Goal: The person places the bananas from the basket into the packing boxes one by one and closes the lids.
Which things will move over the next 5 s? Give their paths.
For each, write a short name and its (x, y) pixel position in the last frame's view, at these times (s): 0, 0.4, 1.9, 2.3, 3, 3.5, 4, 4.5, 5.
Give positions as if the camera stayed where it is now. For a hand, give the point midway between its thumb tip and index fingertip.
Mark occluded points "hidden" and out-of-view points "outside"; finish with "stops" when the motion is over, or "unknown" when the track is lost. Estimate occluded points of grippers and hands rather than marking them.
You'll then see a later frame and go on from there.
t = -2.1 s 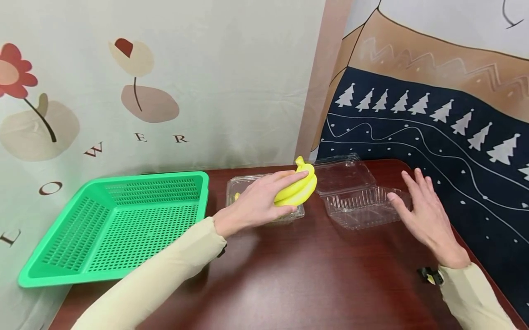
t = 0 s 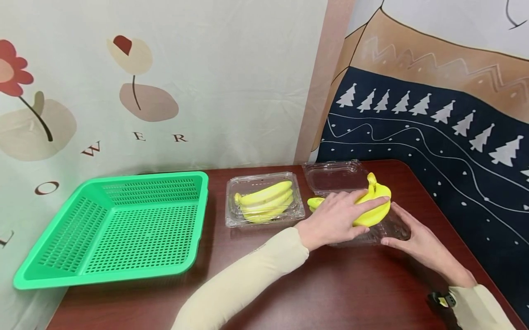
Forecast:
yellow banana bunch: (360, 210) (367, 217) (358, 227) (358, 228) (358, 228) (364, 233) stops
left hand: (371, 216) (380, 228) (362, 225) (347, 220) (342, 221) (336, 213) (323, 198) (317, 195) (318, 192)
right hand: (380, 221) (376, 224) (375, 223) (377, 215) (381, 218) (387, 208) (374, 191) (367, 186) (370, 181)

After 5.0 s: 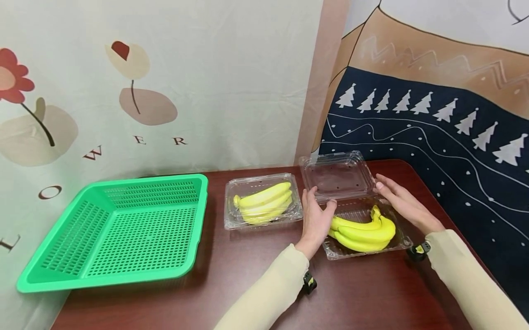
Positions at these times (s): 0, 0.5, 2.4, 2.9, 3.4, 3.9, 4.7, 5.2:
clear plastic clamshell box: (353, 207) (357, 204) (363, 225) stops
left hand: (318, 193) (317, 191) (315, 210) (317, 214) (317, 219) (319, 232) stops
right hand: (371, 181) (382, 179) (400, 210) unknown

